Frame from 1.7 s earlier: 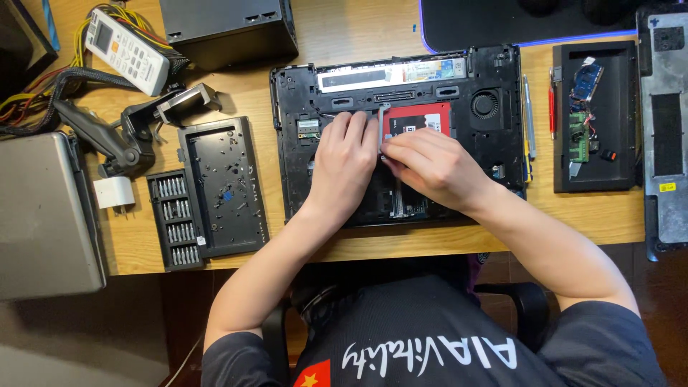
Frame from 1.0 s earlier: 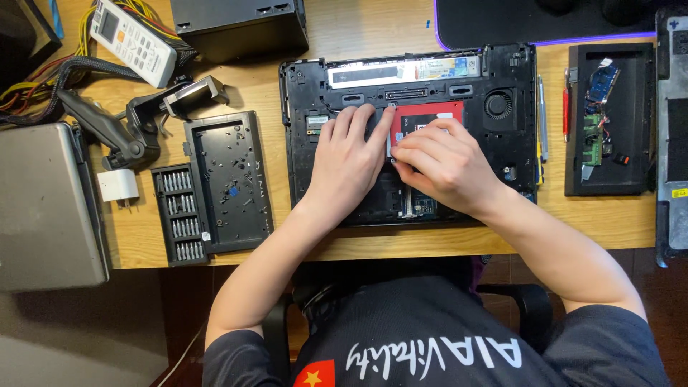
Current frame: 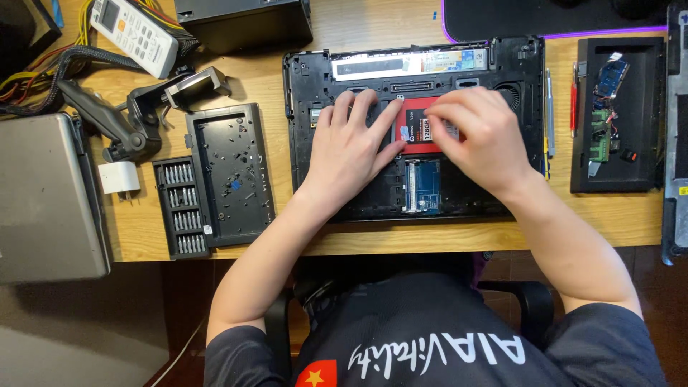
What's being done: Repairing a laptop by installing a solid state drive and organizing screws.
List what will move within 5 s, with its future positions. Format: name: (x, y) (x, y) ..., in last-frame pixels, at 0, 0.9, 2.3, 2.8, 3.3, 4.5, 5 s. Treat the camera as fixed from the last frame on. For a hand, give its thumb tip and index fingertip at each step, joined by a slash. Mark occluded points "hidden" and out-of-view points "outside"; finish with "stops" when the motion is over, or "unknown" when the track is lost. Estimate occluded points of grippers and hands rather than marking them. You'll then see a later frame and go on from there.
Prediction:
silver precision screwdriver: (549, 111) (549, 111) (549, 111) (549, 111) (569, 101) (424, 177) (432, 172)
left hand: (399, 143)/(397, 100) (408, 155)/(403, 105) (405, 127)/(404, 103) (405, 176)/(410, 151) (408, 182)/(404, 149) (314, 203)/(308, 199) (219, 149)/(212, 147)
right hand: (430, 124)/(433, 119) (441, 109)/(445, 111) (618, 123)/(604, 120) (594, 118)/(594, 117) (576, 115)/(577, 117) (433, 175)/(432, 170) (443, 169)/(441, 168)

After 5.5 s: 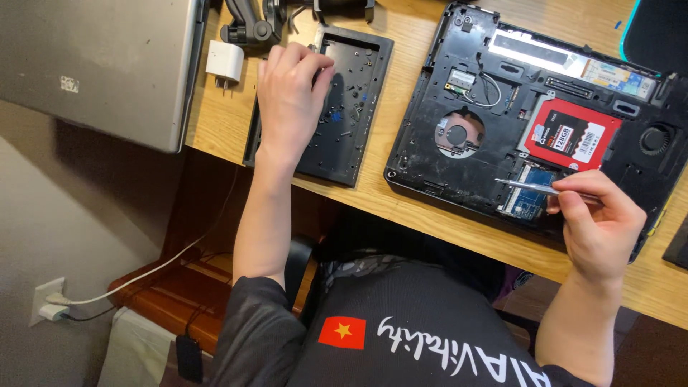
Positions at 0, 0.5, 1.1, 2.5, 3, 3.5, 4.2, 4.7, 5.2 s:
silver precision screwdriver: (548, 190) (561, 195) (538, 187) (538, 188) (534, 184) (548, 181) (561, 189) (559, 197) (550, 201)
left hand: (332, 70)/(328, 64) (294, 124)/(292, 114) (300, 133)/(296, 124) (279, 141)/(276, 130) (351, 193)/(341, 175) (325, 172)/(320, 162) (339, 165)/(336, 155) (359, 150)/(355, 144) (358, 155)/(351, 150)
right hand: (564, 192)/(561, 189) (588, 189)/(581, 195) (555, 187)/(554, 192) (556, 184)/(556, 183) (554, 181)/(550, 184) (568, 184)/(568, 184) (584, 198)/(578, 198) (581, 203)/(577, 202) (572, 205)/(572, 205)

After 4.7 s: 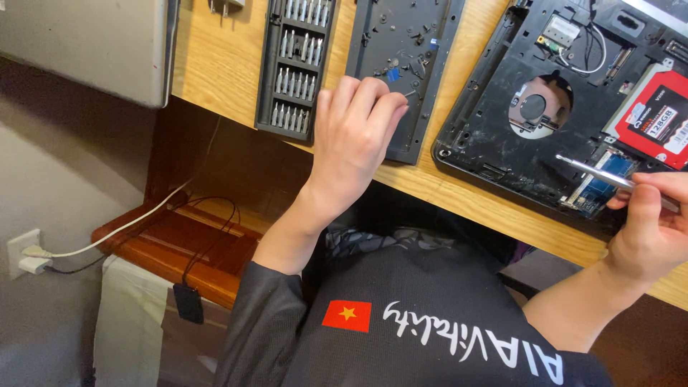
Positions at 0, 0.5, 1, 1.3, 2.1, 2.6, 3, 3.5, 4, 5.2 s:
silver precision screwdriver: (617, 181) (608, 185) (614, 184) (577, 223) (575, 237) (582, 235) (580, 234) (579, 233) (583, 238) (580, 251)
tiny screw: hidden hidden (461, 179) (486, 190) (546, 218) (550, 217) (550, 216) (536, 205) (543, 211) (552, 232)
left hand: (404, 110)/(401, 102) (403, 117)/(398, 112) (450, 182)/(451, 169) (532, 235)/(540, 222) (535, 217)/(541, 209) (537, 221)/(545, 211) (537, 219)/(545, 209) (528, 203)/(536, 201) (535, 209)/(542, 204) (540, 234)/(551, 224)
right hand: (643, 191)/(637, 189) (635, 193)/(633, 193) (630, 201)/(632, 199) (591, 227)/(599, 226) (590, 244)/(593, 241) (588, 241)/(596, 242) (584, 236)/(597, 241) (586, 240)/(604, 240) (584, 241)/(610, 247) (580, 253)/(601, 256)

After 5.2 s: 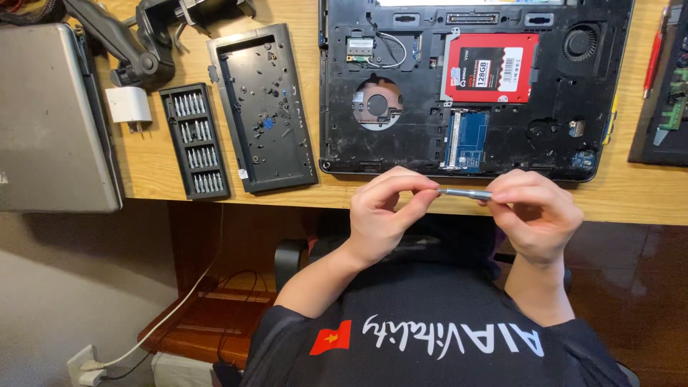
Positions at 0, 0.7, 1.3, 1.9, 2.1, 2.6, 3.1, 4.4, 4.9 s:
silver precision screwdriver: (485, 196) (487, 200) (507, 188) (533, 94) (519, 81) (489, 74) (461, 76) (467, 76) (543, 97)
tiny screw: (439, 191) (442, 195) (454, 181) (460, 94) (461, 84) (451, 79) hidden hidden hidden
left hand: (432, 197)/(433, 186) (435, 201)/(435, 190) (436, 202)/(443, 156) (445, 79)/(460, 8) (445, 75)/(463, 5) (445, 72)/(457, 14) (453, 74)/(455, 16) (456, 74)/(464, 10) (454, 97)/(474, 59)
right hand: (488, 197)/(500, 193) (492, 204)/(501, 195) (517, 191)/(525, 189) (552, 98)/(560, 88) (532, 92)/(533, 75) (504, 89)/(503, 67) (473, 88)/(491, 73) (474, 84)/(496, 68) (553, 106)/(564, 88)

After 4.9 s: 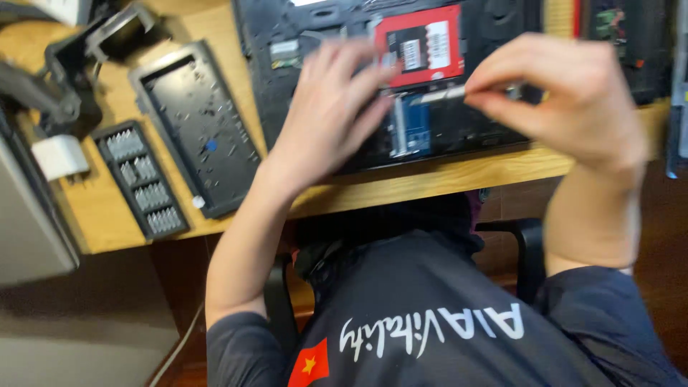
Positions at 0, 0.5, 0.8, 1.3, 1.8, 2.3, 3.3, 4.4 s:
silver precision screwdriver: (462, 92) (486, 135) (486, 133) (470, 132) (495, 110) (499, 102) (504, 95) (499, 90)
tiny screw: hidden (439, 137) (398, 154) hidden hidden hidden hidden hidden
left hand: (385, 105)/(392, 67) (429, 148)/(438, 129) (385, 158)/(387, 143) (227, 188)/(212, 197) (219, 193)/(209, 191) (227, 185)/(213, 175) (232, 201)/(227, 177) (210, 245)/(213, 243)
right hand: (474, 99)/(478, 80) (492, 141)/(502, 131) (493, 142)/(503, 132) (476, 137)/(484, 134) (512, 123)/(510, 125) (524, 119)/(517, 117) (530, 110)/(521, 108) (526, 104)/(517, 102)

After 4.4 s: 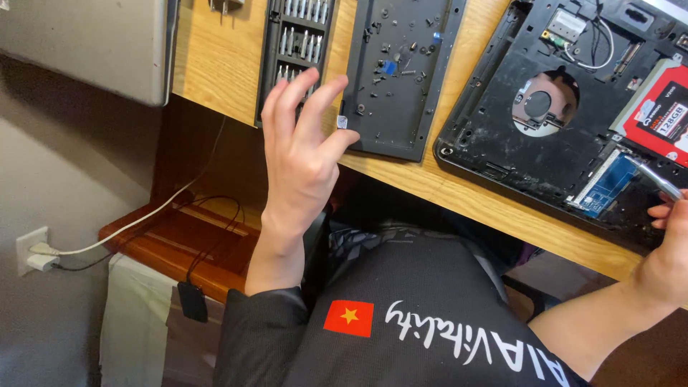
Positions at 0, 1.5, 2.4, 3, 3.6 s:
left hand: (339, 137)/(346, 137) (386, 117)/(367, 88) (378, 72)/(371, 56) (355, 65)/(369, 38) (384, 55)/(381, 44)

